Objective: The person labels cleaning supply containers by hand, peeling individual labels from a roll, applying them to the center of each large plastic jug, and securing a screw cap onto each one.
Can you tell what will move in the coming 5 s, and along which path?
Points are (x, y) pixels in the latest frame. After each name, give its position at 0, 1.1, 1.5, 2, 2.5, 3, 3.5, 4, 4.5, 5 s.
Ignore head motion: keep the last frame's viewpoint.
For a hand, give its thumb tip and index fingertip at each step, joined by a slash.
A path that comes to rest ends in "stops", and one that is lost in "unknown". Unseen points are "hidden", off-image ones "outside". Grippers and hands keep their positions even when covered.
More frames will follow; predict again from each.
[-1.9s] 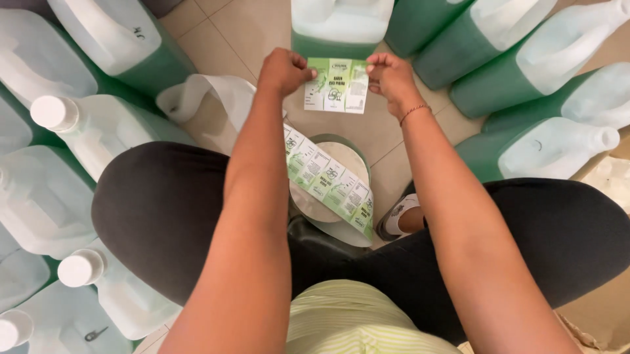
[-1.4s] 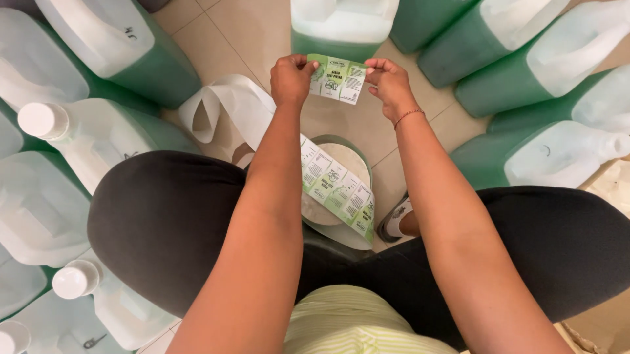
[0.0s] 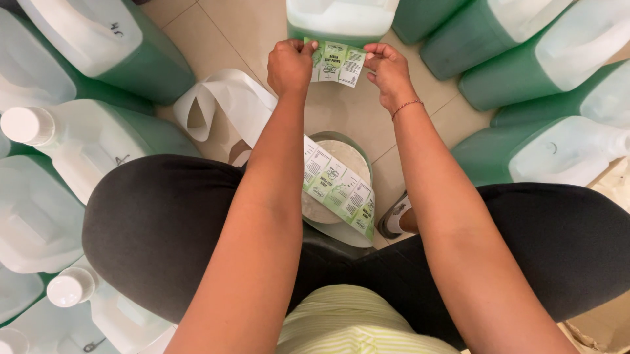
green and white label: (337, 63) (338, 62) (339, 61) (340, 58) (332, 50) (334, 46) (325, 44) (334, 42) (336, 41) (362, 43)
left hand: (314, 44)/(306, 52) (307, 59)/(308, 52) (314, 61)/(321, 48) (320, 62)/(328, 48) (335, 78)/(343, 50) (327, 90)/(335, 61) (313, 77)/(323, 67) (294, 68)/(302, 65) (304, 71)/(308, 67) (310, 58)/(311, 54)
right hand: (367, 58)/(365, 49) (367, 57)/(364, 48) (368, 57)/(364, 46) (369, 55)/(370, 45) (371, 56)/(372, 44) (372, 62)/(370, 48) (345, 61)/(334, 56) (364, 68)/(354, 65) (344, 74)/(332, 68) (394, 54)/(385, 55)

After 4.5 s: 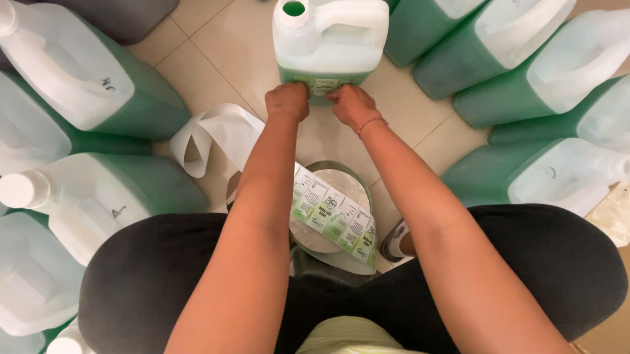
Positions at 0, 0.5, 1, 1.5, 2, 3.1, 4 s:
green and white label: (323, 86) (348, 91) stops
plastic jug of green liquid marked C: (541, 177) (541, 177) (541, 177) (560, 165) (527, 154) (397, 111) (380, 123)
left hand: (298, 103)/(303, 98) (303, 93)/(303, 87) (501, 105)/(498, 85) (585, 169)/(560, 174) (544, 157)/(557, 154) (385, 92)/(396, 68) (374, 144)/(382, 90)
right hand: (339, 103)/(326, 97) (389, 81)/(380, 81) (498, 20)/(482, 14) (584, 174)/(576, 186) (528, 169)/(533, 160) (404, 103)/(402, 77) (604, 179)/(596, 186)

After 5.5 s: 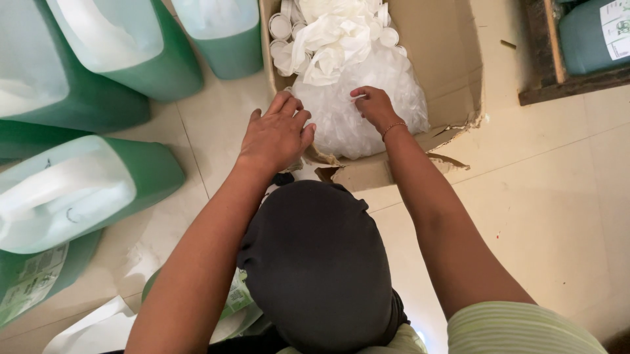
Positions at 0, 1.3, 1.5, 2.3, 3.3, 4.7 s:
small translucent inner plug: hidden (270, 54) (181, 96) (189, 201) (186, 199) (270, 105)
small translucent inner plug: hidden (258, 52) (240, 85) (188, 182) hidden (277, 120)
white screw cap: hidden hidden hidden hidden (297, 43) (315, 54)
left hand: (311, 126)/(306, 119) (238, 45)/(257, 39) (151, 68)/(193, 58) (188, 185)/(194, 166) (186, 178)/(194, 163) (282, 96)/(294, 90)
right hand: (357, 102)/(351, 97) (242, 55)/(242, 41) (152, 110)/(136, 85) (285, 55)/(286, 48) (286, 73)/(294, 51) (304, 69)/(301, 52)

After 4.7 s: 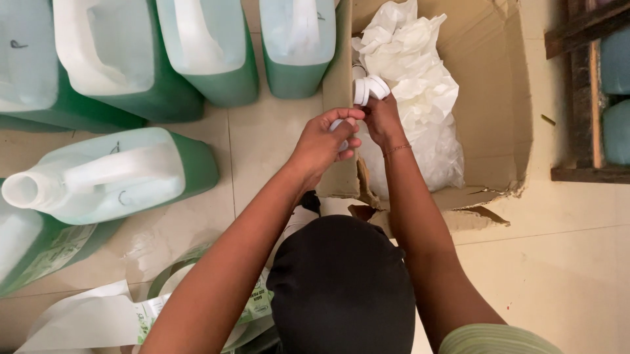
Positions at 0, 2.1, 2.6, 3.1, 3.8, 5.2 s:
small translucent inner plug: (339, 128) outside outside outside outside outside
white screw cap: (377, 88) hidden outside hidden hidden outside
white screw cap: (360, 91) hidden outside outside hidden outside
right hand: (363, 99)/(364, 83) outside outside outside outside outside

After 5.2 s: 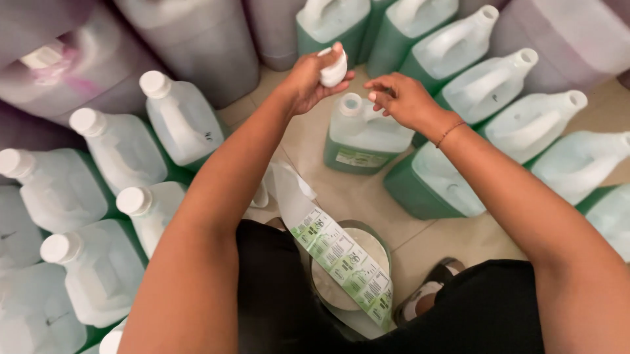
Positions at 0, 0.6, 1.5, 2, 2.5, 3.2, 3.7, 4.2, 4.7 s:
white screw cap: (334, 65) (368, 72) hidden hidden hidden (403, 113) (433, 113) (419, 140) (418, 136)
white screw cap: (332, 76) (379, 80) (404, 152) (407, 153) (413, 151) (393, 126) (386, 149) hidden hidden
left hand: (339, 49)/(345, 60) (358, 48)/(385, 60) (418, 140)/(413, 135) (431, 141)/(416, 141) (426, 141)/(417, 137) (396, 98)/(405, 99) (403, 110)/(403, 128) (391, 149)/(386, 148) (394, 159)/(394, 146)
right hand: (372, 96)/(368, 89) (383, 90)/(383, 65) (428, 136)/(427, 133) (427, 140)/(430, 139) (430, 142)/(433, 139) (392, 141)/(409, 105) (422, 134)/(433, 99) (420, 154)/(413, 128) (408, 150)/(423, 131)

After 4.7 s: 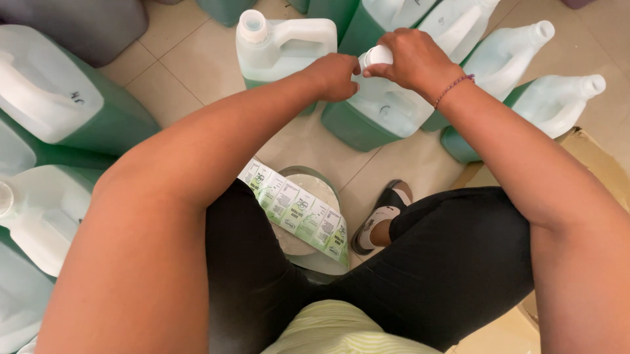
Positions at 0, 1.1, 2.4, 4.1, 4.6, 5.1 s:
white screw cap: (379, 58) (380, 65) (385, 62) (387, 71) (387, 71) hidden
white screw cap: hidden hidden hidden (336, 3) (378, 61) hidden
left hand: (354, 89)/(354, 73) (351, 104)/(356, 69) (352, 101)/(359, 62) outside (375, 3)/(381, 21) outside
right hand: (369, 76)/(385, 52) (374, 75)/(376, 47) (378, 71)/(385, 45) (342, 5)/outside (376, 11)/(372, 17) outside/(412, 16)

